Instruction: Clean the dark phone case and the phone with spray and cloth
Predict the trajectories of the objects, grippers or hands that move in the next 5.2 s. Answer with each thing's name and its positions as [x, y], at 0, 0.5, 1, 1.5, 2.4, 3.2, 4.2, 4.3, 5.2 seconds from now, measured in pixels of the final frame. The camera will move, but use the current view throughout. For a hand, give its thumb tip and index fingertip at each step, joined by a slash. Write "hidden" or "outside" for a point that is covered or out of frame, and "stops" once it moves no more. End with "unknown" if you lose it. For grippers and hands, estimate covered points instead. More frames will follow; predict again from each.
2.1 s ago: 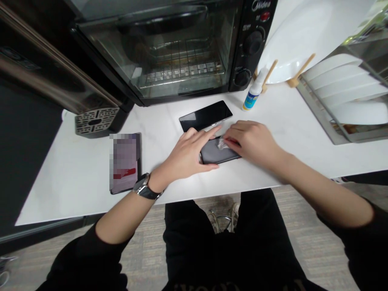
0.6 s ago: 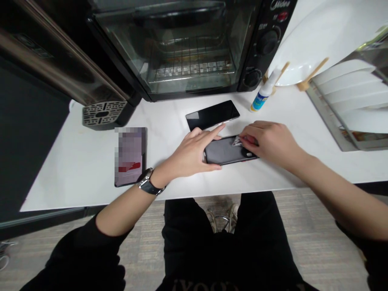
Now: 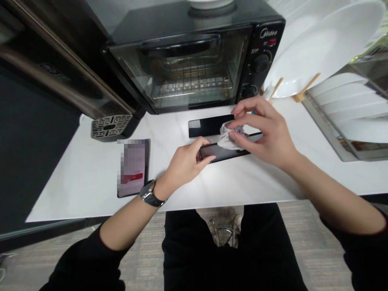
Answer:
dark phone case: [230, 150] [235, 146] [239, 150] [232, 152] [233, 151] [231, 153] [234, 148] [236, 148] [232, 150]
white cleaning cloth: [229, 137] [218, 157] [215, 167] [235, 150] [254, 135] [249, 136] hidden hidden [237, 147]
left hand: [214, 159]/[210, 147] [216, 164]/[220, 158] [215, 167]/[214, 168] [216, 164]/[222, 158] [217, 164]/[226, 154] [218, 163]/[225, 154] [213, 164]/[213, 166] [214, 164]/[214, 166] [218, 163]/[215, 164]
right hand: [234, 133]/[229, 130] [228, 160]/[220, 155] [226, 172]/[212, 165] [248, 152]/[233, 142] [261, 140]/[250, 131] [256, 145]/[246, 132] [218, 175]/[203, 161] [219, 176]/[206, 161] [246, 150]/[232, 139]

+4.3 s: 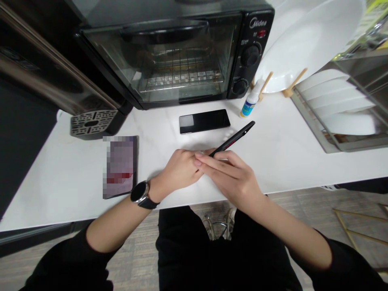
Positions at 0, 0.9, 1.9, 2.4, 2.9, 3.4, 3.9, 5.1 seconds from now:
white cleaning cloth: hidden [228, 142] [230, 143] [246, 134] [201, 167] [216, 154] [239, 137] [205, 167]
right hand: [210, 172]/[195, 157] [236, 145]/[222, 134] [239, 143]/[226, 132] [249, 138]/[237, 126] [210, 166]/[193, 156] [225, 153]/[210, 140] [244, 138]/[231, 128] [212, 164]/[194, 157]

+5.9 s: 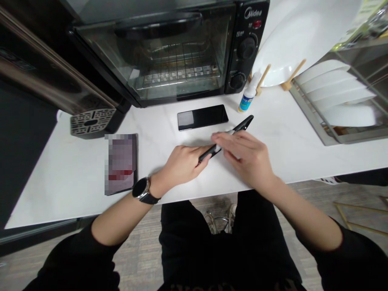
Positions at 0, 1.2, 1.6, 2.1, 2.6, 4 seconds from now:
dark phone case: [226, 138] [225, 142] [224, 139] [202, 139] [202, 118] [200, 138]
white cleaning cloth: [218, 148] [247, 125] [212, 147] [219, 133] [212, 106] [207, 123]
left hand: [209, 156]/[204, 159] [209, 155]/[206, 159] [208, 156]/[204, 159] [207, 136]/[207, 132] [205, 125]/[208, 94] [211, 135]/[218, 124]
right hand: [227, 146]/[212, 138] [255, 127]/[244, 111] [226, 149]/[207, 137] [224, 130]/[212, 121] [222, 106]/[202, 84] [213, 130]/[191, 122]

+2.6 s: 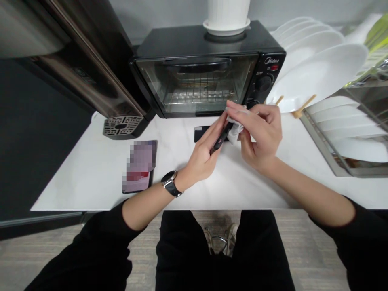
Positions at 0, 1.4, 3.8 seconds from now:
dark phone case: [222, 137] [218, 153] [221, 147]
white cleaning cloth: [234, 129] [229, 143] [233, 131]
left hand: [224, 143]/[230, 118] [229, 152]/[235, 143] [230, 148]/[234, 134]
right hand: [242, 130]/[229, 113] [233, 149]/[215, 140] [234, 141]/[221, 133]

